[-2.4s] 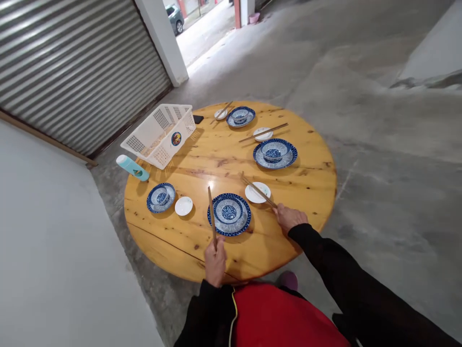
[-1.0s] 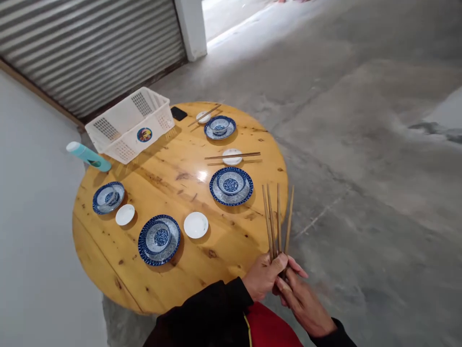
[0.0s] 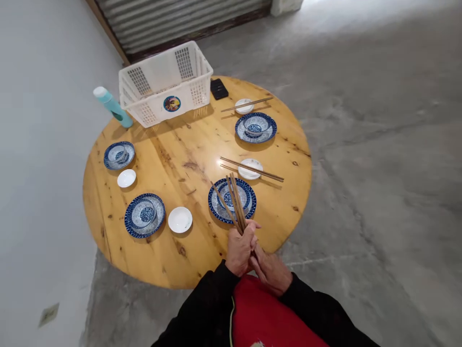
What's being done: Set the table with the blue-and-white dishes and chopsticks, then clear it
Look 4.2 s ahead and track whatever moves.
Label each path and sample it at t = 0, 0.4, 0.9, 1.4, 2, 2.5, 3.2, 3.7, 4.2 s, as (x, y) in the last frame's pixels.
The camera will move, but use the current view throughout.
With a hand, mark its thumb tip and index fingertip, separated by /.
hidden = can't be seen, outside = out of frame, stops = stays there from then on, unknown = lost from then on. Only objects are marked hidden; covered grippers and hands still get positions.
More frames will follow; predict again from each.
bundle of wooden chopsticks: (237, 210) (252, 220) (263, 215) (269, 194) (274, 191) (330, 162) (340, 126) (294, 118) (287, 113)
pair of wooden chopsticks: (251, 170) (254, 172) (248, 176) (269, 188) hidden hidden hidden hidden hidden
left hand: (256, 221)/(257, 229) (273, 221)/(271, 231) (283, 209)/(280, 217) (294, 188)/(287, 193) (292, 195)/(294, 210) (356, 156)/(342, 176) (362, 112)/(351, 131) (309, 108)/(313, 121) (298, 100)/(303, 112)
right hand: (251, 256)/(244, 251) (285, 185)/(284, 180) (275, 188)/(277, 192) (301, 224)/(298, 232) (289, 232)/(280, 233) (341, 204)/(324, 209) (380, 164)/(365, 171) (313, 102)/(305, 108) (264, 106)/(265, 108)

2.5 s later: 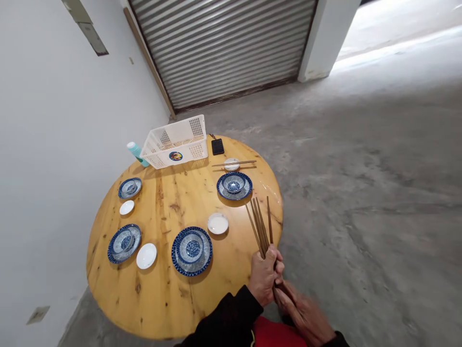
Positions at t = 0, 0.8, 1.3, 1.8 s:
bundle of wooden chopsticks: (263, 241) (291, 207) (264, 187) (259, 181)
left hand: (275, 244)/(279, 259) (307, 200)/(309, 213) (275, 182)/(283, 193) (267, 172)/(276, 182)
right hand: (279, 290)/(271, 290) (348, 257)/(340, 260) (290, 174)/(286, 176) (254, 166)/(257, 167)

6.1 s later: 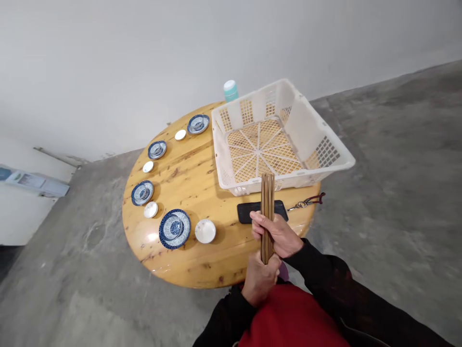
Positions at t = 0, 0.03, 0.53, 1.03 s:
bundle of wooden chopsticks: (267, 218) (267, 217) (250, 209) (249, 143)
right hand: (251, 213)/(260, 225) (251, 216)/(257, 226) (235, 229)/(235, 229) (243, 167)/(250, 179)

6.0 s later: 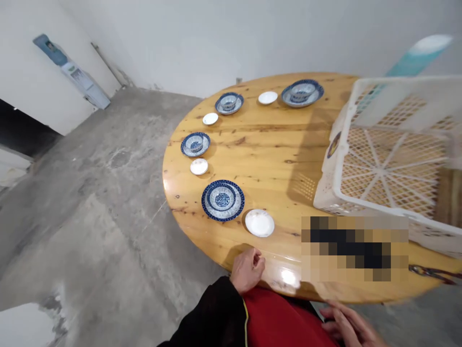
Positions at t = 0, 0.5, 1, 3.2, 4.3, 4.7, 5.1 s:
left hand: (263, 260)/(264, 257) (264, 278)/(265, 278) (268, 326)/(269, 326) unknown

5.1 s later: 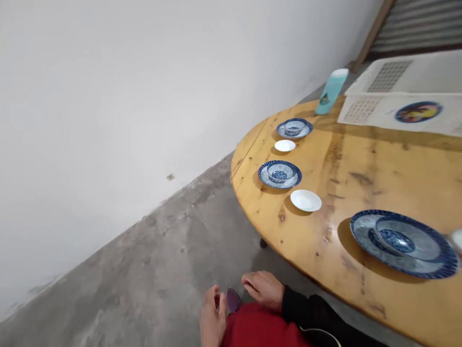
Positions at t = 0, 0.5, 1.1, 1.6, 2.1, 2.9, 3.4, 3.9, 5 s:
blue-and-white bowl: (295, 126) (295, 126) (295, 126) (295, 126) (295, 135) (297, 151) (284, 184) (283, 182) (246, 190)
left hand: (222, 294)/(223, 292) (216, 242)/(220, 244) (220, 181)/(222, 186) (257, 130)/(255, 135) unknown
right hand: (246, 287)/(244, 291) (230, 247)/(227, 250) (232, 196)/(229, 200) (246, 194)/(245, 198) (240, 185)/(240, 191) (276, 161)/(277, 167) (286, 174)/(292, 181) (289, 174)/(295, 180) (251, 181)/(246, 187)

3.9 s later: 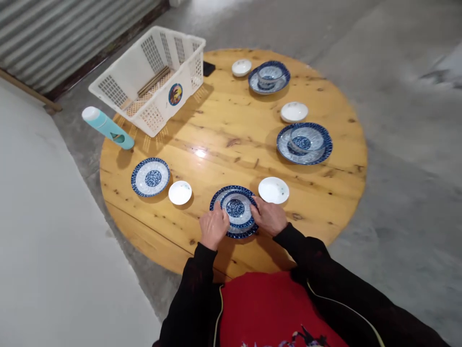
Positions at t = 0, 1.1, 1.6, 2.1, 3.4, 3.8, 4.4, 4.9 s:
blue-and-white bowl: (236, 208) (271, 266) (357, 270) (407, 246) (299, 147) (297, 150) (290, 154) (292, 153)
right hand: (252, 206)/(252, 199) (289, 268)/(284, 271) (393, 279)/(371, 275) unknown

